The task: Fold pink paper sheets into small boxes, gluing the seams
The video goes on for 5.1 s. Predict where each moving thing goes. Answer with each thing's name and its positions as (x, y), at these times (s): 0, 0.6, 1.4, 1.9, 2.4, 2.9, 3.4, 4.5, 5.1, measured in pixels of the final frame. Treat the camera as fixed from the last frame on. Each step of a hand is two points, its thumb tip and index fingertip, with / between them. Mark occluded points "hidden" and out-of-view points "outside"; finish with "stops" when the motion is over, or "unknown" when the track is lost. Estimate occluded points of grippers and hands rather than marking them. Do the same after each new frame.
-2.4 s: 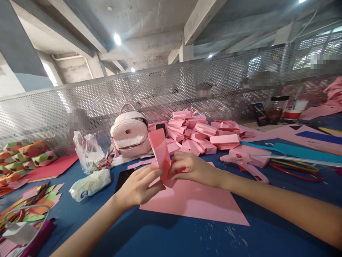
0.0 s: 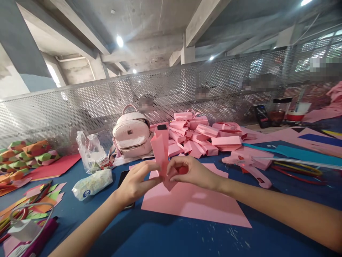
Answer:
partly folded pink paper box: (162, 158) (168, 158) (170, 159) (174, 161) (172, 170) (169, 173) (169, 175) (172, 168) (171, 167)
left hand: (160, 178)/(161, 171) (162, 177)/(167, 169) (167, 181)/(164, 167) (173, 182)/(157, 159) (172, 186)/(154, 159) (170, 191)/(159, 158) (171, 193)/(161, 158) (173, 190)/(157, 161) (173, 187)/(158, 160)
right hand: (170, 180)/(168, 174) (168, 174)/(175, 166) (169, 173)/(165, 174) (181, 174)/(179, 173) (182, 176)/(182, 173) (180, 177)/(181, 176) (181, 179)/(181, 179) (180, 176)/(180, 178) (178, 173)/(179, 167)

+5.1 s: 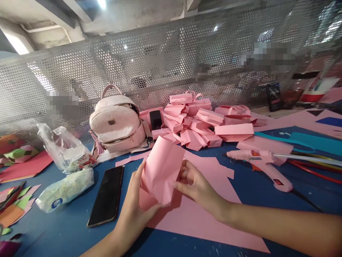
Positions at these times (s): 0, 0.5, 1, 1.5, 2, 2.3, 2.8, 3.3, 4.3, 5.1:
partly folded pink paper box: (162, 170) (168, 172) (169, 178) (171, 189) (168, 188) (167, 186) (165, 178) (162, 183) (167, 171) (160, 167)
left hand: (163, 198)/(144, 162) (158, 195)/(146, 165) (169, 221)/(157, 175) outside/(160, 188) outside/(178, 215) (167, 232)/(148, 163) (152, 181)/(154, 174) (159, 199)/(160, 176) (167, 207)/(173, 182) (151, 196)/(167, 180)
right hand: (170, 181)/(174, 169) (170, 193)/(163, 175) (168, 206)/(159, 192) (170, 224)/(158, 206) (171, 224)/(158, 213) (174, 205)/(162, 194) (174, 192)/(161, 180) (175, 196)/(160, 190) (168, 185)/(175, 190) (168, 185)/(175, 173)

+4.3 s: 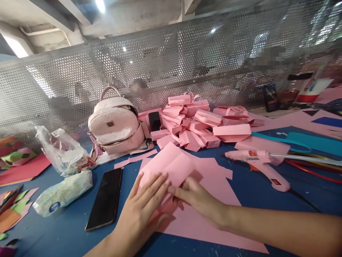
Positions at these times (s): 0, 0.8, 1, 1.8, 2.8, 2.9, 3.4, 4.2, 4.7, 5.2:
partly folded pink paper box: (165, 172) (158, 169) (159, 169) (164, 173) (169, 169) (171, 168) (175, 161) (169, 171) (168, 169) (168, 168)
left hand: (165, 209)/(171, 184) (150, 198)/(165, 182) (151, 200)/(166, 184) (156, 201)/(169, 186) (159, 189)/(170, 184) (161, 186)/(172, 182) (167, 173)/(178, 172) (159, 188)/(165, 181) (160, 189)/(164, 184) (162, 188)/(164, 185)
right hand: (166, 187)/(174, 192) (166, 187)/(173, 174) (168, 188)/(176, 182) (164, 197)/(168, 185) (170, 184)/(166, 181) (171, 178)/(171, 177) (176, 169)/(176, 171) (175, 183)/(178, 185) (174, 181)/(175, 183) (174, 179)/(173, 182)

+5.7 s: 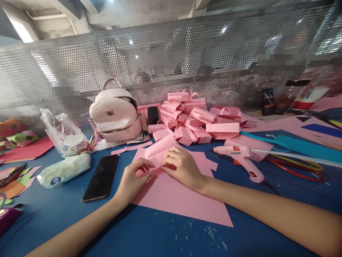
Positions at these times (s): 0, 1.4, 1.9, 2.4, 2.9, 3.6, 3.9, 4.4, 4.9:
partly folded pink paper box: (160, 154) (160, 158) (161, 159) (159, 159) (158, 159) (154, 156) (152, 156) stops
left hand: (155, 170)/(154, 168) (158, 178)/(159, 163) (158, 181)/(156, 163) (158, 176)/(157, 177) (153, 173)/(153, 179) (147, 162)/(145, 148) (151, 170)/(147, 150) (147, 169)/(141, 147) (148, 169)/(144, 148)
right hand: (161, 165)/(164, 168) (162, 168)/(162, 171) (161, 169)/(162, 173) (161, 171)/(163, 175) (160, 173)/(164, 174) (168, 160)/(165, 164) (167, 161)/(166, 164) (165, 169)/(164, 165) (166, 167)/(166, 167)

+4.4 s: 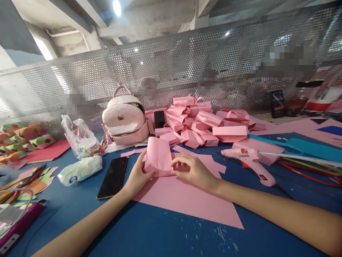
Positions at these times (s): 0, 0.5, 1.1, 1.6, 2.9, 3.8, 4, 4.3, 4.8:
partly folded pink paper box: (159, 157) (159, 156) (161, 158) (162, 159) (162, 161) (162, 164) (162, 164) (162, 166) (160, 167)
left hand: (156, 170)/(149, 150) (157, 170)/(153, 150) (158, 166)/(157, 151) (156, 162)/(156, 152) (163, 174)/(145, 142) (165, 185)/(172, 167) (165, 184)/(173, 168) (167, 185)/(171, 169) (168, 183)/(168, 164)
right hand: (173, 171)/(173, 167) (174, 169)/(174, 169) (173, 165)/(176, 166) (172, 165)/(175, 167) (175, 161)/(184, 166) (174, 163)/(182, 168) (174, 164)/(182, 168) (175, 165)/(179, 165) (170, 182)/(163, 168)

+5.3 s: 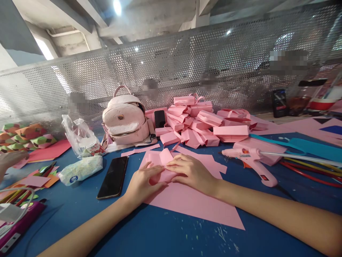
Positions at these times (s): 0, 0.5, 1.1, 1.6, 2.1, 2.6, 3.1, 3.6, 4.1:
left hand: (168, 185)/(168, 167) (167, 184)/(167, 169) (167, 183)/(166, 171) (167, 181)/(167, 170) (163, 178)/(165, 171) (164, 177)/(165, 171) (159, 173)/(161, 170) (160, 173)/(159, 177) (163, 175)/(160, 178)
right hand: (170, 180)/(164, 171) (171, 179)/(165, 170) (171, 178)/(166, 171) (171, 178)/(165, 169) (174, 174)/(167, 169) (171, 174)/(165, 170) (174, 171)/(168, 168) (173, 169)/(167, 168) (167, 176)/(165, 172)

